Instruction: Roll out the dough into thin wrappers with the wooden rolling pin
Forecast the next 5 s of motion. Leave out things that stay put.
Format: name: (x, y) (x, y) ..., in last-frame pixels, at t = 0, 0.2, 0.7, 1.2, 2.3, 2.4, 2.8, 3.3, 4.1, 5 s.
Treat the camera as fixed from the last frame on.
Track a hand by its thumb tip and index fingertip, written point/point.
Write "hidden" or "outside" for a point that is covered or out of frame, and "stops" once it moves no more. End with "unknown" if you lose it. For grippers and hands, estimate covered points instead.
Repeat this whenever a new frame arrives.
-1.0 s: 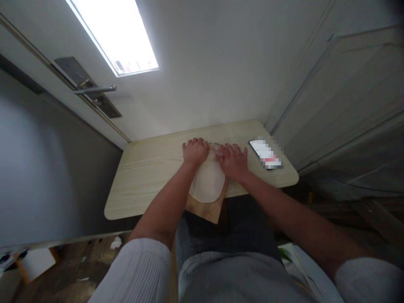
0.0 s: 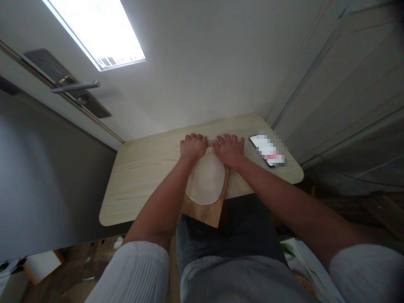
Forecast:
wooden rolling pin: (211, 144) (210, 143) (210, 142) (209, 143) (211, 143) (211, 144) (211, 153) (210, 152) (212, 152) (223, 180)
left hand: (206, 141)/(204, 141) (207, 139)/(204, 139) (205, 131)/(202, 135) (204, 127)/(201, 132) (204, 138)/(201, 140) (204, 140)/(201, 142) (205, 144)/(203, 143) (205, 141)/(203, 138) (206, 144)/(204, 139) (213, 161)/(213, 156)
right hand: (214, 142)/(218, 140) (214, 140)/(217, 139) (215, 138)/(217, 139) (216, 136)/(217, 136) (215, 143)/(218, 143) (215, 145)/(219, 144) (216, 152)/(219, 144) (215, 147)/(217, 141) (216, 154)/(216, 145) (246, 192)/(242, 187)

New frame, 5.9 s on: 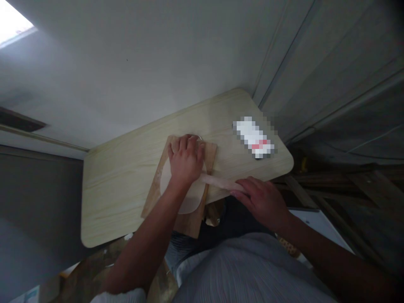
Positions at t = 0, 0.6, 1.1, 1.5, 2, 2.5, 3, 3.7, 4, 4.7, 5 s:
wooden rolling pin: (210, 180) (203, 183) (207, 183) (213, 177) (216, 174) (218, 169) (219, 166) (207, 180) (198, 193) (212, 181) (215, 178)
left hand: (202, 147)/(199, 139) (191, 157)/(191, 149) (204, 156)/(205, 144) (212, 146)/(212, 137) (216, 138)/(214, 132) (219, 128)/(217, 126) (224, 121)/(221, 120) (197, 151)/(198, 142) (191, 178)/(192, 162) (212, 155)/(212, 142) (216, 149)/(215, 137)
right hand: (232, 193)/(236, 189) (223, 200)/(231, 203) (227, 202)/(230, 198) (230, 196)/(235, 195) (233, 191)/(235, 193) (237, 185)/(237, 186) (241, 178)/(242, 185) (229, 197)/(235, 207) (218, 214)/(222, 215) (228, 199)/(234, 205) (232, 193)/(237, 201)

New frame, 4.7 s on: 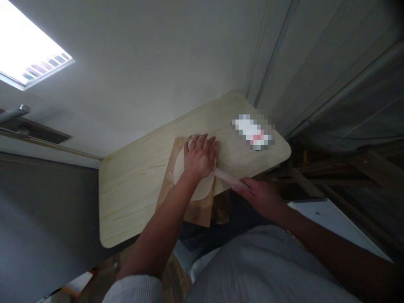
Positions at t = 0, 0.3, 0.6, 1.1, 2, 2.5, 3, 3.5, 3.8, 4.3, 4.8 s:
wooden rolling pin: (218, 173) (221, 169) (218, 174) (210, 170) (217, 157) (218, 153) (217, 159) (212, 170) (207, 175) (209, 169) (212, 166)
left hand: (216, 149)/(215, 138) (219, 143)/(217, 134) (212, 155)/(208, 144) (200, 151)/(198, 142) (209, 126)/(206, 126) (211, 120)/(208, 122) (208, 131)/(207, 130) (202, 152)/(202, 143) (196, 165)/(192, 151) (192, 149)/(191, 144) (202, 146)/(198, 139)
right hand: (235, 187)/(241, 193) (238, 181)/(244, 189) (235, 189)/(240, 189) (233, 183)/(237, 184) (240, 162)/(240, 161) (241, 157)/(243, 161) (238, 166)/(239, 165) (233, 181)/(235, 178) (230, 189)/(234, 186) (237, 174)/(233, 167) (235, 162)/(237, 162)

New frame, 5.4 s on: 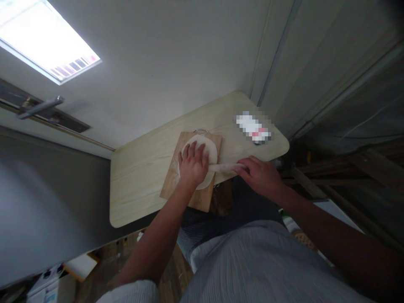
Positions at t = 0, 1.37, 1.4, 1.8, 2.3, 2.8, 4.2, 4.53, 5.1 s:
wooden rolling pin: (215, 168) (216, 189) (216, 190) (215, 196) (229, 173) (220, 173) (219, 168) (201, 176) (199, 169)
wooden cutting board: (193, 168) (193, 168) (193, 168) (193, 171) (195, 168) (203, 174) (203, 177) stops
flat sheet of dough: (198, 162) (198, 162) (198, 162) (198, 162) (200, 164) (203, 175) (203, 178) (202, 181) (202, 181)
left hand: (207, 155)/(204, 145) (203, 191)/(198, 174) (203, 192)/(198, 175) (207, 201)/(192, 184) (195, 206)/(190, 190) (180, 183)/(170, 173) (182, 183)/(178, 173) (168, 176)/(168, 169) (179, 160)/(178, 153)
right hand: (235, 167)/(238, 167) (237, 197)/(242, 196) (237, 198)/(242, 196) (236, 205)/(240, 203) (244, 188)/(244, 186) (236, 187)/(237, 185) (233, 182)/(233, 179) (223, 184)/(221, 176) (215, 170)/(215, 161)

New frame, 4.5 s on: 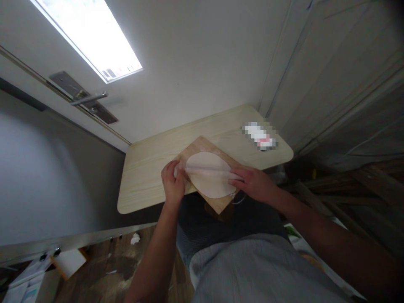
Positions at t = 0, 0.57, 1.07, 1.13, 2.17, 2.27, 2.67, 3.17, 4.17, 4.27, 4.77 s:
wooden rolling pin: (209, 172) (208, 167) (207, 163) (207, 163) (212, 179) (212, 177) (212, 191) (211, 183) (213, 183) stops
left hand: (180, 168)/(180, 162) (191, 156)/(190, 150) (193, 151)/(192, 147) (193, 150)/(192, 147) (191, 165)/(191, 159) (191, 166)/(191, 160) (191, 175)/(191, 167) (194, 168)/(192, 160) (195, 182)/(193, 170) (196, 185)/(193, 171) (196, 182)/(193, 168)
right hand: (229, 180)/(228, 174) (223, 168)/(223, 161) (223, 165)/(223, 159) (223, 164)/(223, 158) (229, 184)/(232, 176) (229, 180)/(232, 174) (230, 197)/(235, 190) (228, 185)/(233, 180) (230, 187)/(234, 178) (234, 190)/(234, 180) (236, 185)/(233, 171)

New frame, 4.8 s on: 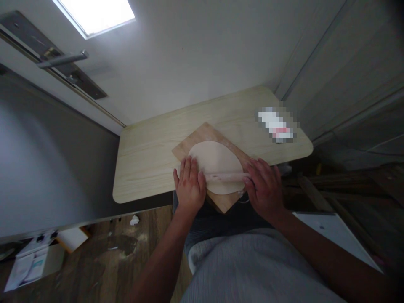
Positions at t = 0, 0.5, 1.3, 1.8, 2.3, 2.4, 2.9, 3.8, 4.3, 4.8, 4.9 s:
wooden rolling pin: (221, 178) (222, 171) (220, 161) (221, 166) (221, 166) (220, 163) (220, 159) (218, 157) (219, 154) (218, 160) (220, 160)
left hand: (201, 174)/(197, 158) (201, 166)/(199, 151) (201, 149)/(199, 138) (202, 156)/(199, 142) (207, 150)/(203, 140) (207, 148)/(203, 138) (206, 139)/(203, 134) (205, 134)/(202, 136) (207, 139)/(205, 138) (205, 151)/(199, 143) (206, 153)/(200, 145)
right hand: (246, 180)/(244, 165) (243, 167)/(241, 154) (240, 147)/(237, 139) (241, 155)/(239, 147) (239, 153)/(233, 145) (238, 151)/(232, 144) (236, 144)/(230, 137) (236, 141)/(230, 134) (235, 140)/(231, 135) (233, 164)/(236, 148) (231, 171)/(238, 151)

